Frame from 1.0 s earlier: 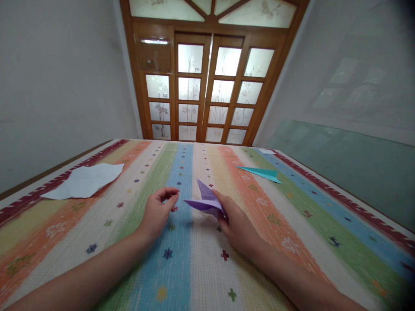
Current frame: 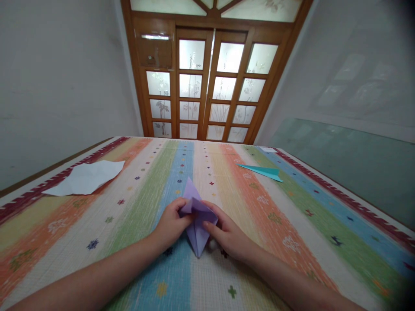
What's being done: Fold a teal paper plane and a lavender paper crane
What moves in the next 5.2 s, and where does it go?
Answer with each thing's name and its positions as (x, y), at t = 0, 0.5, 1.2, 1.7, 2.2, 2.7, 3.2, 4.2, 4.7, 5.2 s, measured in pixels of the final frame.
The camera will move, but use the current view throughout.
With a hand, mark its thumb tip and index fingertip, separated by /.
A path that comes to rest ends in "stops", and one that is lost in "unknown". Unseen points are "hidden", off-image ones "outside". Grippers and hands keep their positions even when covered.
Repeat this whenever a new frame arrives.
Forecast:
lavender origami paper: (198, 219) (204, 225) (206, 228) (204, 225) (200, 227) (201, 235) (195, 239) (195, 241) (197, 236) (196, 236)
left hand: (196, 214)/(198, 211) (199, 219)/(204, 220) (200, 224)/(207, 225) (197, 211)/(200, 219) (199, 212)/(203, 204) (200, 214)/(202, 207) (194, 206)/(195, 200) (192, 199)/(188, 188) (186, 195)/(187, 189) (183, 194)/(190, 206)
right hand: (204, 222)/(198, 205) (207, 215)/(201, 212) (210, 214)/(211, 215) (224, 202)/(213, 207) (206, 218)/(202, 210) (203, 226)/(202, 212) (199, 237)/(195, 221) (200, 236)/(194, 219) (202, 229)/(195, 210) (203, 231)/(194, 210)

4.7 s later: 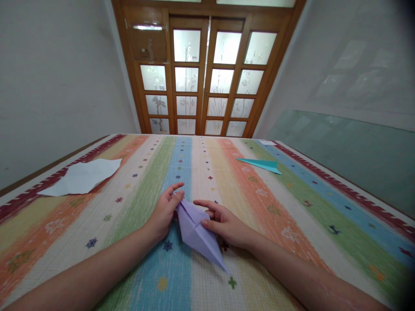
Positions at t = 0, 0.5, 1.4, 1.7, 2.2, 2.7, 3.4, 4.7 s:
left hand: (184, 191)/(185, 185) (181, 189)/(188, 201) (184, 191)/(182, 184) (191, 202)/(187, 186) (190, 211)/(193, 206) (193, 220)/(199, 205) (196, 245)/(196, 201) (195, 227)/(204, 225)
right hand: (201, 223)/(194, 205) (202, 225)/(193, 205) (202, 218)/(199, 197) (204, 207)/(199, 195) (206, 218)/(198, 196) (204, 220)/(195, 207) (204, 235)/(197, 206) (205, 226)/(200, 207)

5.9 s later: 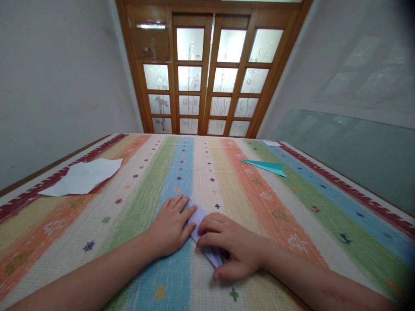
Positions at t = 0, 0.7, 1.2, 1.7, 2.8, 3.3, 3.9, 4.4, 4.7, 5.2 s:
left hand: (195, 225)/(198, 208) (188, 217)/(193, 209) (197, 227)/(197, 219) (200, 234)/(205, 223) (198, 230)/(204, 229) (197, 230)/(204, 229) (198, 233)/(208, 231) (191, 231)/(194, 239) (189, 232)/(190, 238) (181, 231)/(182, 240)
right hand: (214, 285)/(199, 251) (210, 238)/(211, 234) (212, 234)/(205, 227) (210, 235)/(202, 226) (208, 226)/(208, 227) (208, 224)/(209, 224) (211, 222)/(205, 222) (212, 227)/(200, 229) stops

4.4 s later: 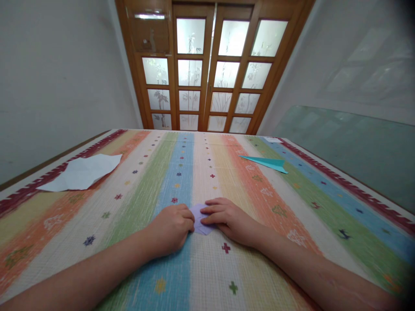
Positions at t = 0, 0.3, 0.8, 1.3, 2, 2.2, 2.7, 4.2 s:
lavender origami paper: (199, 219) (198, 219) (197, 220) (197, 219) (198, 221) (197, 222) (198, 228) (203, 220)
left hand: (191, 226)/(195, 234) (189, 227)/(191, 233) (181, 226)/(182, 235) (189, 218)/(195, 217) (191, 216)/(195, 217) (191, 214)/(192, 221) (189, 215)/(195, 214) (194, 230)/(202, 222)
right hand: (213, 222)/(200, 224) (211, 222)/(200, 224) (211, 222)/(200, 225) (212, 223)/(200, 225) (209, 234)/(202, 227) (209, 235)/(202, 225) (208, 237)/(201, 225) (211, 245)/(201, 215)

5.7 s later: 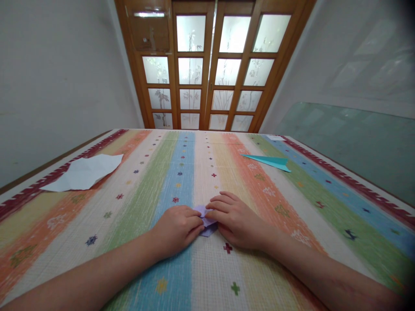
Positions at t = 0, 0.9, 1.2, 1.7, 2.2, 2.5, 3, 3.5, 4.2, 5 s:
left hand: (204, 228)/(205, 227) (201, 234)/(208, 232) (199, 235)/(207, 232) (199, 235)/(211, 228) (201, 237)/(210, 235) (196, 239)/(205, 242) (191, 238)/(201, 247) (190, 240)/(201, 246) (186, 222)/(196, 228) (196, 219)/(198, 206)
right hand: (217, 224)/(205, 220) (212, 222)/(212, 220) (213, 219)/(212, 216) (213, 218)/(210, 214) (218, 215)/(205, 198) (226, 212)/(207, 197) (228, 208)/(211, 192) (223, 210)/(207, 204) (213, 224)/(203, 211) (212, 222)/(204, 219)

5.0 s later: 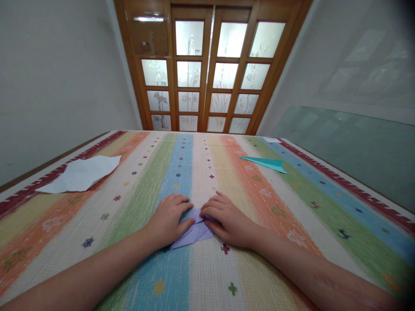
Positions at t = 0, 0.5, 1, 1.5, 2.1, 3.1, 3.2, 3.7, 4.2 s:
lavender origami paper: (197, 228) (196, 229) (199, 231) (199, 230) (193, 219) (201, 229) (201, 230) (198, 226) (199, 224)
left hand: (194, 220)/(196, 208) (193, 218)/(194, 210) (194, 226)/(201, 225) (193, 218)/(199, 207) (184, 196)/(191, 201) (190, 234)/(206, 235) (190, 236)/(206, 236) (184, 232)/(201, 232) (188, 235)/(203, 238)
right hand: (209, 223)/(201, 220) (209, 224)/(205, 221) (208, 221)/(201, 214) (210, 218)/(208, 215) (216, 221)/(212, 223) (213, 236)/(204, 236) (211, 237)/(205, 236) (203, 229)/(204, 228) (207, 232)/(204, 231)

